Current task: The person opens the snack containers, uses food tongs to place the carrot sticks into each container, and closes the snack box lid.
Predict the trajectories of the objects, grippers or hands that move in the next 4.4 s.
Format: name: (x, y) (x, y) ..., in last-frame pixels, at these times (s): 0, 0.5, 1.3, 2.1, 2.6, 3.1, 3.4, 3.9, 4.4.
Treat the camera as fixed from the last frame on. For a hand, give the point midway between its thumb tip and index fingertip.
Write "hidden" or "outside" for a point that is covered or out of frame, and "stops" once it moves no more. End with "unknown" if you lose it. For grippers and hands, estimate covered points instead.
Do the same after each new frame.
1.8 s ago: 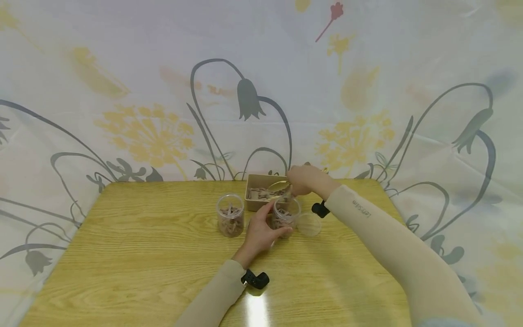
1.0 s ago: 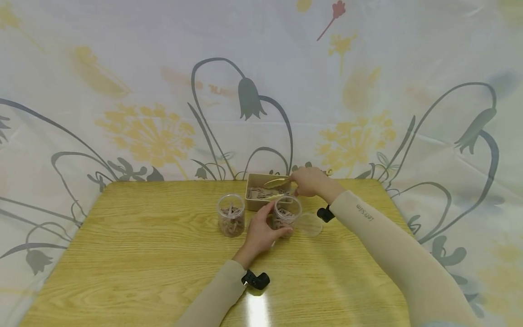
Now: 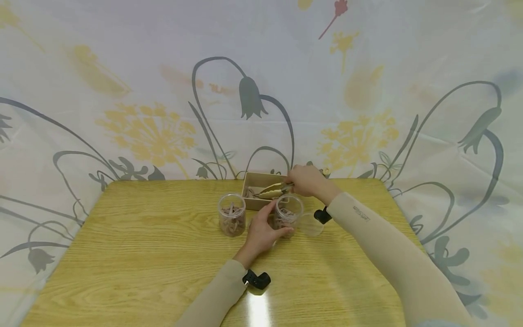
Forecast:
yellow-tipped metal tongs: (287, 187) (292, 183) (322, 189) (329, 206) (333, 205) (343, 207) (350, 212) stops
bunch of brownish carrot sticks: (258, 193) (261, 190) (280, 190) (286, 208) (286, 214) (286, 214) hidden hidden hidden
right hand: (289, 187) (296, 184) (330, 193) (336, 208) (338, 207) (349, 209) (354, 214) stops

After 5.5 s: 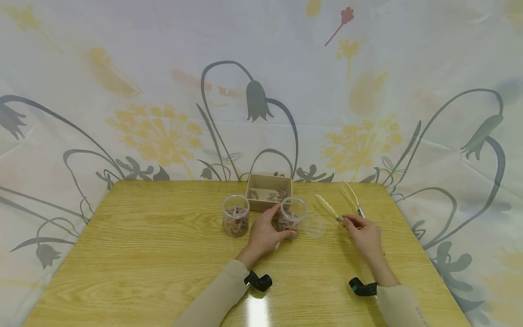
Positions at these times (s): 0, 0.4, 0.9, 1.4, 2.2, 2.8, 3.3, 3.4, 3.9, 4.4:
clear plastic snack jar: (292, 215) (294, 217) (295, 220) (297, 222) (297, 222) (294, 225) (295, 225) (294, 225) (292, 224) (287, 231)
round translucent jar lid: (314, 227) (314, 227) (316, 229) (321, 226) (320, 213) (302, 213) (301, 214) (301, 214) (305, 213) (308, 220)
left hand: (291, 216) (293, 217) (295, 219) (297, 221) (297, 222) (297, 222) (297, 223) (298, 223) (298, 224) (293, 228)
right hand: (344, 217) (319, 223) (312, 227) (318, 224) (314, 210) (299, 212) (298, 213) (298, 213) (306, 211) (310, 217)

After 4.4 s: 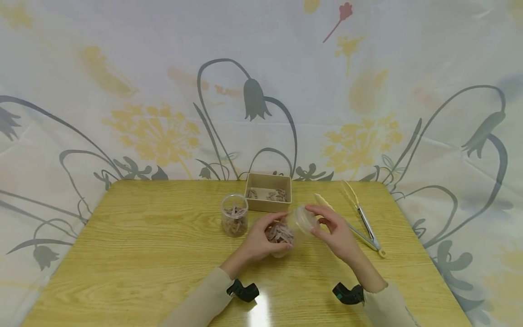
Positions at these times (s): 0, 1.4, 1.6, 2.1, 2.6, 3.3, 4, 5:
round translucent jar lid: (307, 220) (308, 227) (309, 231) (309, 230) (309, 234) (310, 231) (307, 229) (312, 227)
right hand: (309, 216) (311, 220) (308, 228) (310, 222) (310, 231) (310, 222) stops

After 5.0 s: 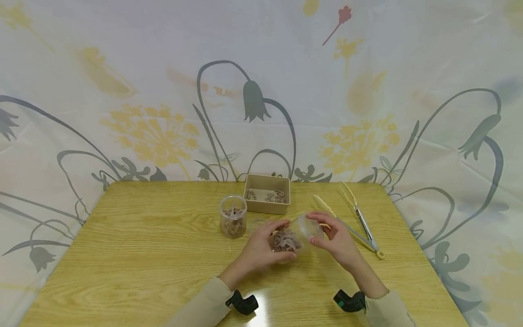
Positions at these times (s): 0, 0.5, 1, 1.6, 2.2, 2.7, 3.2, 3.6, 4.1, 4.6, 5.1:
clear plastic snack jar: (291, 237) (304, 239) (307, 233) (312, 229) stops
left hand: (295, 237) (282, 233) (269, 238) (248, 243) (220, 229) (225, 220) (231, 214) (234, 212) stops
right hand: (310, 226) (315, 222) (312, 221) (319, 213) (304, 219) (273, 236) (265, 229) (262, 229) (261, 234) (258, 237) (262, 230)

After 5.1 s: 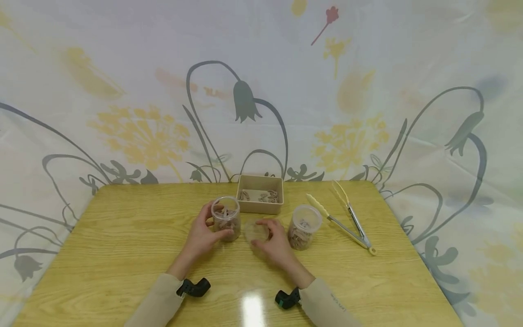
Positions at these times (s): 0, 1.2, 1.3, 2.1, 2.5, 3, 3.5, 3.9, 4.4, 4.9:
clear plastic snack jar: (226, 219) (241, 235) (241, 236) (241, 236) (242, 238) (243, 240) (244, 244) stops
round translucent jar lid: (256, 232) (258, 220) (256, 222) (257, 228) (258, 229) (260, 231) (261, 236) stops
left hand: (230, 214) (248, 235) (249, 236) (250, 234) (252, 234) (253, 237) (255, 241) stops

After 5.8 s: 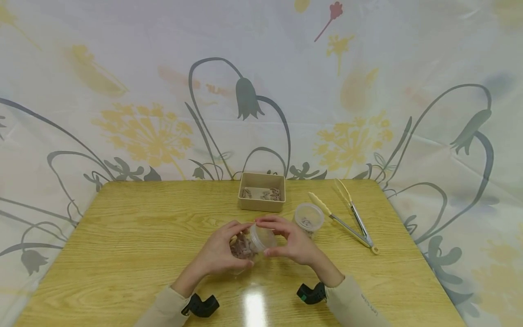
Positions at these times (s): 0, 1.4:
clear plastic snack jar: (245, 244) (250, 232)
round translucent jar lid: (263, 238) (253, 220)
left hand: (257, 243) (253, 225)
right hand: (263, 236) (267, 223)

